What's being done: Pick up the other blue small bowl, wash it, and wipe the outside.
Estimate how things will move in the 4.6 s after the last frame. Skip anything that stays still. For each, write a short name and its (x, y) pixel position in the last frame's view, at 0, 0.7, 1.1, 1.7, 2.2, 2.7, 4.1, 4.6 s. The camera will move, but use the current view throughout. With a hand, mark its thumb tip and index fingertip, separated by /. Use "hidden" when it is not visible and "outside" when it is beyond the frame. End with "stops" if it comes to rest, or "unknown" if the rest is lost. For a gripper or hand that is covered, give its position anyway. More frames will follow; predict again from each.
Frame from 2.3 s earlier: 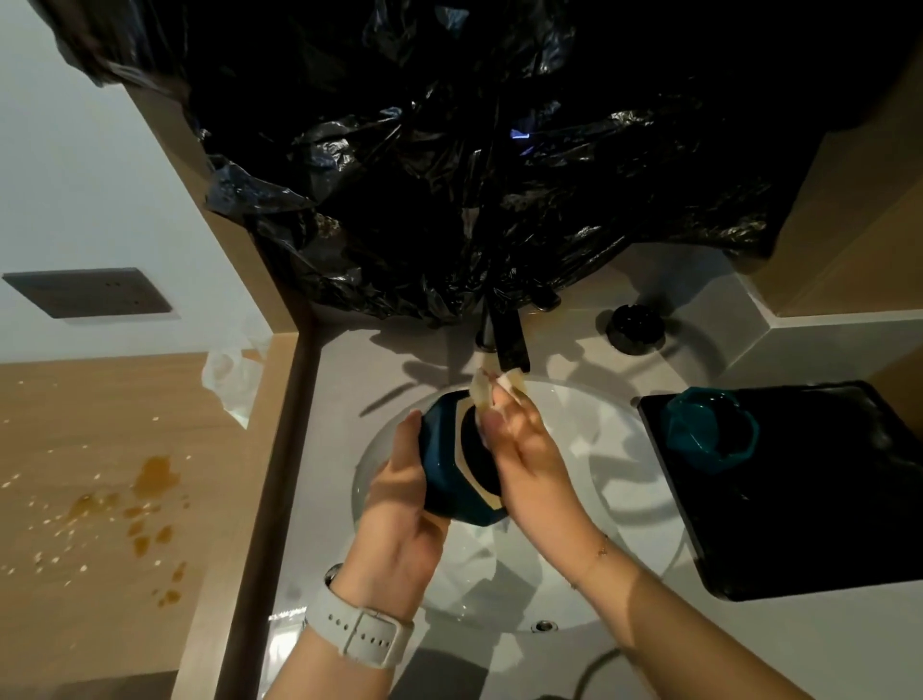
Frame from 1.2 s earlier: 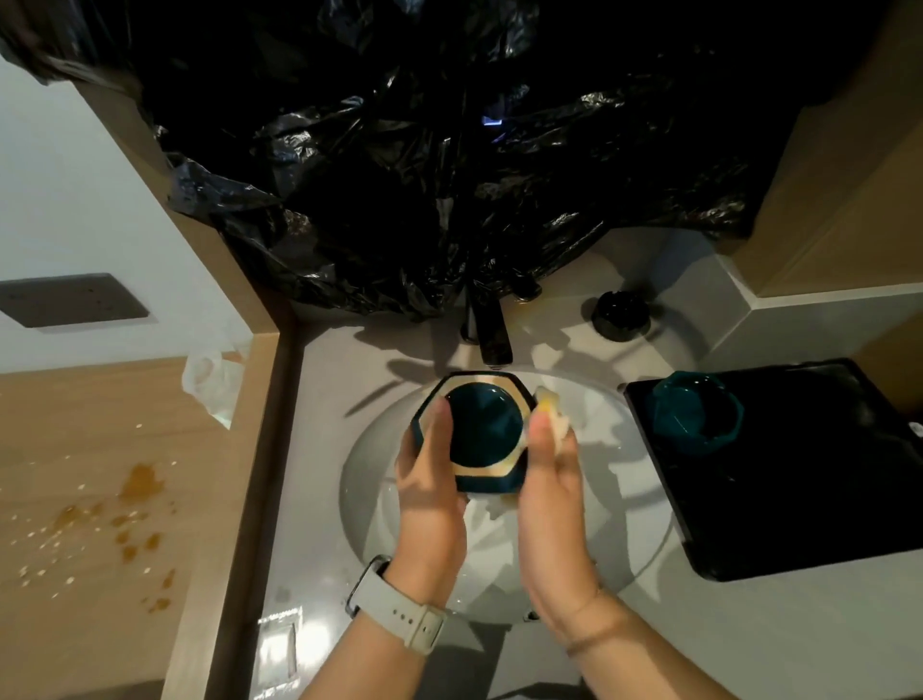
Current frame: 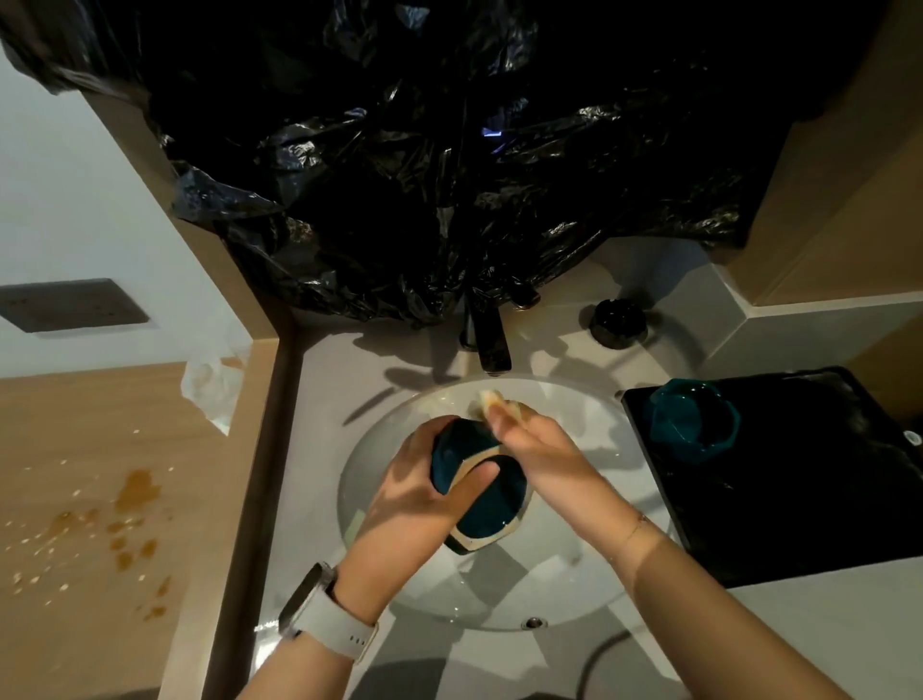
teal hexagonal small bowl: (480, 483) (455, 477) (468, 476) (442, 457) (434, 465) (437, 474) (481, 466) (477, 486)
cream patterned cloth: (496, 406) (506, 440) (514, 427) (495, 450) (472, 439) (477, 454) (554, 442) (490, 481)
left hand: (500, 464)/(470, 422) (457, 440)/(433, 426) (467, 466)/(451, 444) (452, 418)/(457, 428) (443, 433)/(449, 437) (424, 432)/(432, 444) (440, 451)/(448, 446) (444, 457)/(453, 457)
right hand: (482, 399)/(467, 417) (490, 438)/(475, 418) (489, 433)/(483, 412) (455, 517)/(442, 461) (453, 494)/(437, 441) (473, 497)/(449, 457) (552, 437)/(553, 380) (498, 472)/(481, 473)

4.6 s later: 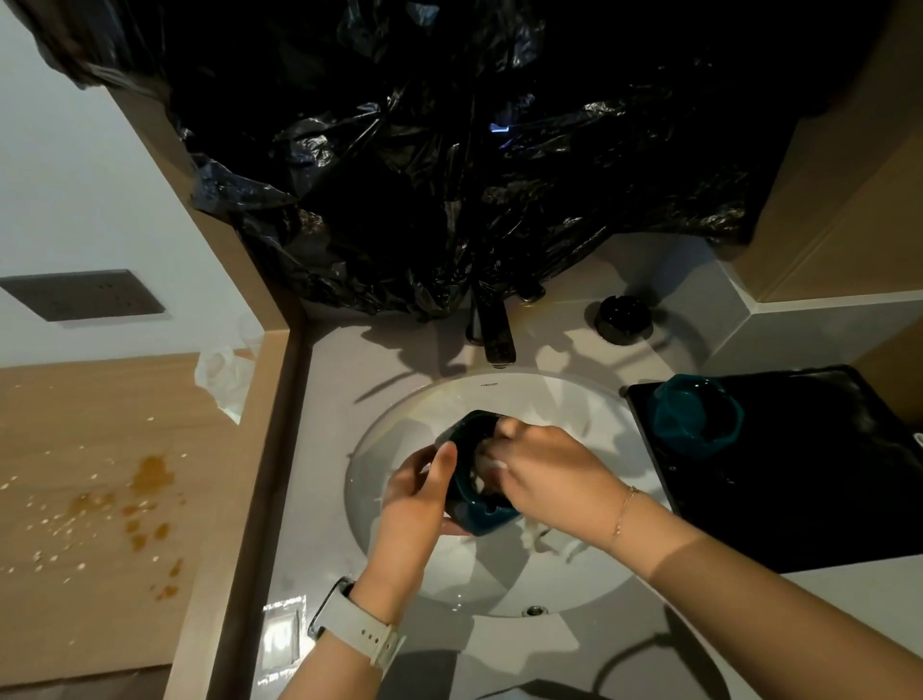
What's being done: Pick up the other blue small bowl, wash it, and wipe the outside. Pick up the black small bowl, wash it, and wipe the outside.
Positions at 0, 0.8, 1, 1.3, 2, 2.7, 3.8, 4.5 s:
teal hexagonal small bowl: (480, 472) (517, 475) (526, 456) (598, 449) (819, 417) (771, 413) (784, 410) (784, 410)
cream patterned cloth: (493, 469) (548, 519) (551, 433) (755, 532) (906, 510) (837, 484) (778, 416) (686, 456)
black round small bowl: (623, 319) (623, 319) (623, 319) (623, 319) (623, 319) (623, 319) (612, 338) (544, 397)
left hand: (449, 445)/(458, 445) (487, 448)/(502, 458) (500, 423)/(522, 432) (560, 417)/(567, 418) (672, 423)/(671, 416) (620, 481)/(633, 461) (614, 342)/(607, 350) (541, 427)/(550, 372)
right hand: (501, 460)/(485, 462) (507, 486)/(490, 485) (558, 431)/(541, 416) (710, 428)/(707, 469) (872, 429)/(918, 459) (819, 415)/(818, 399) (766, 403)/(769, 372) (695, 425)/(679, 419)

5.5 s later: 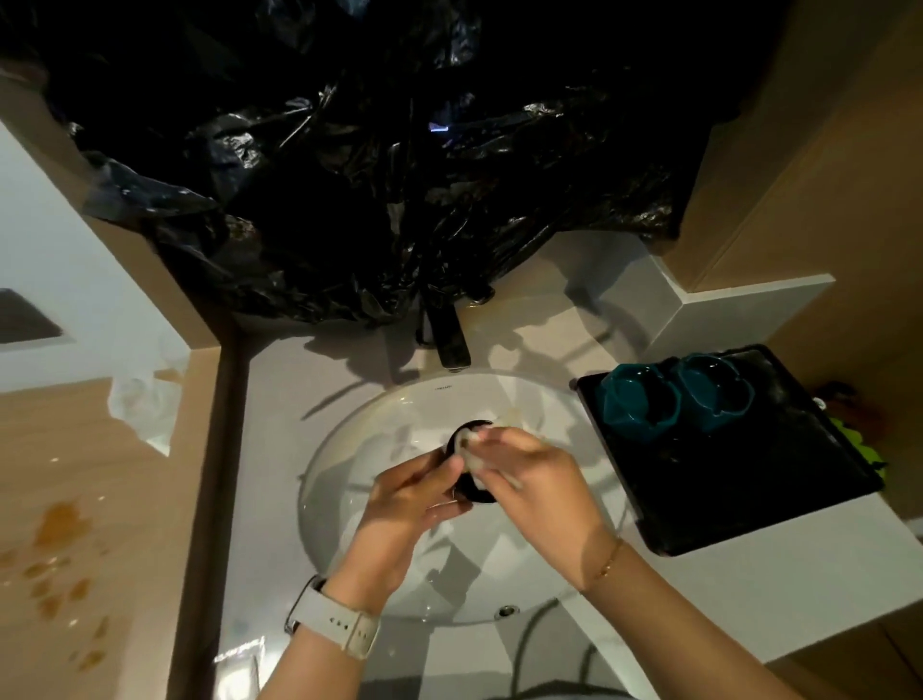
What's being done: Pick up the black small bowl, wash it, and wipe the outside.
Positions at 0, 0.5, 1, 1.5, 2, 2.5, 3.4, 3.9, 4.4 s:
cream patterned cloth: (473, 453) (469, 429) (476, 431) (469, 452) (527, 429) (493, 453) (497, 466) (488, 464) (485, 456)
black round small bowl: (472, 462) (465, 439) (472, 444) (465, 461) (442, 435) (454, 441) (473, 463) (474, 476) (467, 464)
left hand: (459, 461)/(475, 461) (452, 435)/(460, 442) (460, 442)/(474, 449) (452, 460)/(462, 463) (427, 433)/(444, 431) (444, 443)/(447, 440) (459, 436)/(463, 450) (466, 464)/(472, 473) (451, 430)/(462, 451)
right hand: (477, 465)/(462, 447) (471, 428)/(455, 423) (479, 431)/(476, 438) (475, 448)/(478, 463) (536, 400)/(522, 400) (505, 427)/(476, 431) (484, 435)/(495, 470) (475, 444)/(494, 461) (473, 446)/(485, 469)

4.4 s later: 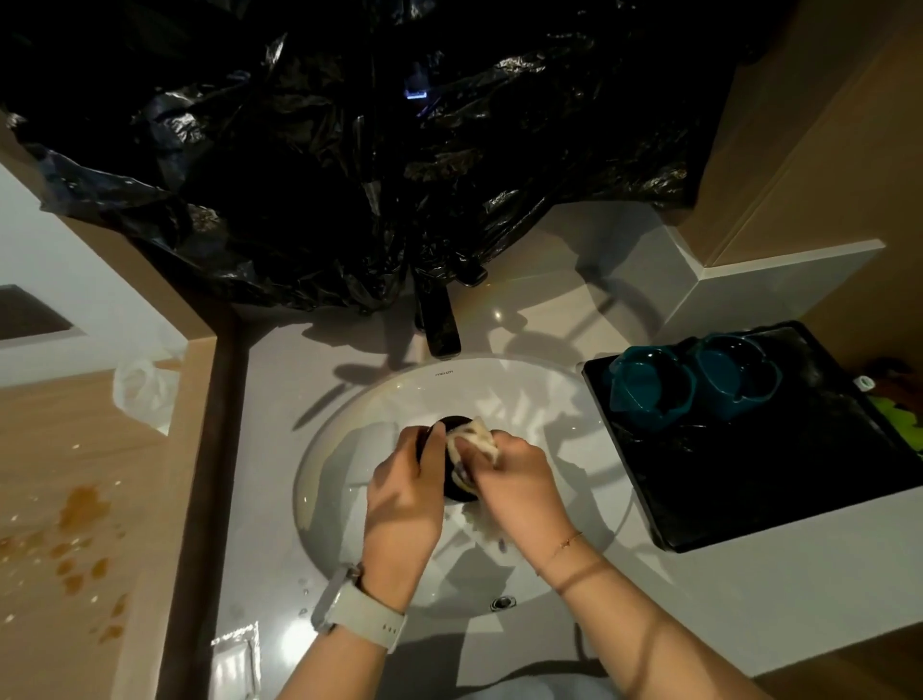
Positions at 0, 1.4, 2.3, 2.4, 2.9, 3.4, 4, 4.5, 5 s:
cream patterned cloth: (475, 449) (474, 438) (503, 446) (500, 444) (508, 468) (499, 453) (495, 473) (520, 443) (494, 421)
black round small bowl: (453, 458) (452, 429) (486, 465) (483, 464) (471, 457) (473, 457) (470, 475) (464, 447) (456, 455)
left hand: (434, 423)/(448, 444) (429, 412)/(436, 404) (475, 425)/(483, 451) (477, 415)/(478, 454) (443, 426)/(443, 440) (478, 429)/(465, 440) (468, 447)/(465, 448) (469, 427)/(458, 423) (472, 421)/(483, 435)
right hand: (462, 438)/(474, 462) (463, 429)/(462, 464) (491, 441)/(510, 458) (485, 440)/(507, 454) (495, 448)/(523, 491) (488, 443)/(488, 446) (494, 478)/(475, 494) (514, 405)/(488, 425) (483, 420)/(479, 391)

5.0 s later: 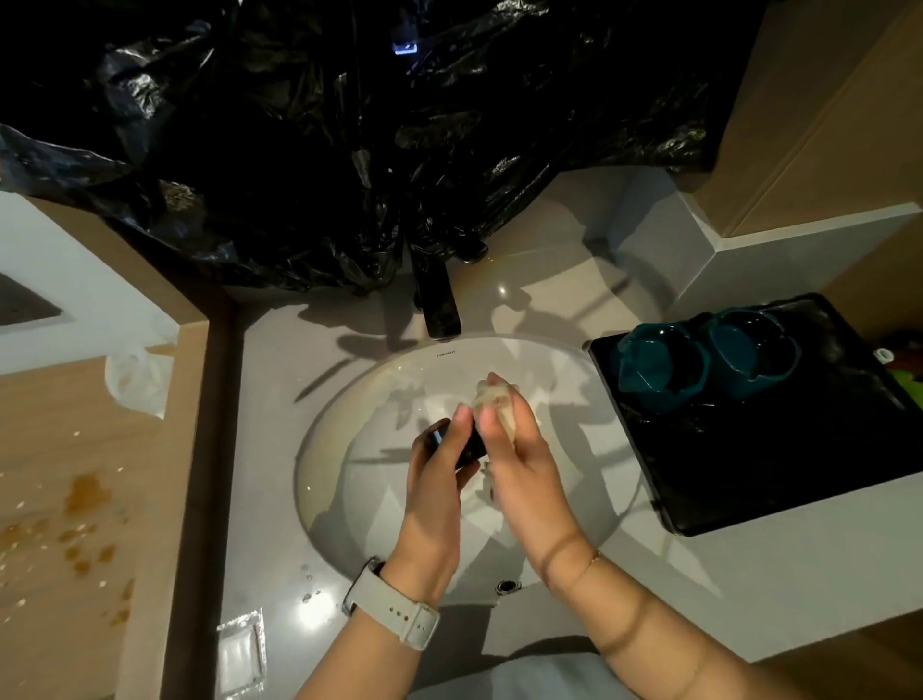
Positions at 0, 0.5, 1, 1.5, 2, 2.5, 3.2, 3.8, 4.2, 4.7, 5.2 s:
cream patterned cloth: (496, 407) (492, 402) (512, 398) (491, 400) (489, 398) (525, 376) (505, 404) (482, 461) (465, 477) (473, 433) (490, 412)
black round small bowl: (457, 442) (462, 440) (469, 422) (457, 436) (459, 435) (492, 412) (485, 442) (457, 452) (443, 465) (436, 445) (456, 455)
left hand: (473, 407)/(485, 420) (453, 414)/(468, 420) (437, 408)/(437, 399) (425, 412)/(479, 417) (422, 412)/(450, 403) (483, 424)/(479, 429) (460, 423)/(484, 424) (423, 425)/(452, 424) (409, 441)/(442, 435) (426, 432)/(445, 450) (447, 445)/(449, 467)
right hand: (484, 407)/(479, 376) (498, 395)/(461, 407) (501, 397)/(491, 371) (476, 405)/(461, 405) (480, 391)/(461, 401) (528, 359)/(487, 371) (504, 429)/(495, 399) (502, 486)/(472, 466) (485, 499)/(455, 486) (456, 445)/(450, 423) (486, 418)/(470, 411)

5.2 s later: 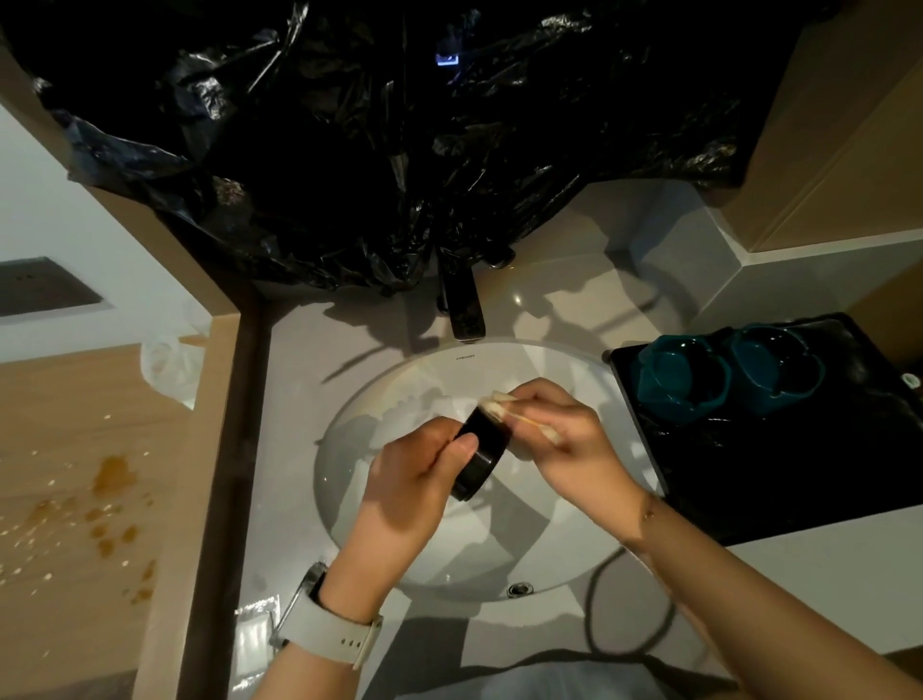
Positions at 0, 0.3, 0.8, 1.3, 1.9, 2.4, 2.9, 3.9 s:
cream patterned cloth: (512, 413) (542, 479) (510, 534) (504, 428) (550, 481) (539, 417) (504, 398) (530, 263)
black round small bowl: (479, 452) (487, 452) (478, 421) (484, 465) (497, 443) (491, 430) (483, 441) (475, 409)
left hand: (471, 441)/(471, 464) (470, 443)/(477, 461) (461, 425)/(459, 451) (485, 448)/(480, 475) (495, 451)/(503, 471) (458, 423)/(475, 411) (509, 453)/(503, 423) (450, 400)/(456, 401)
right hand: (507, 419)/(492, 412) (523, 417)/(507, 427) (489, 479)/(456, 472) (490, 421)/(479, 417) (516, 400)/(507, 417) (519, 417)/(514, 388) (507, 416)/(485, 403) (540, 278)/(537, 273)

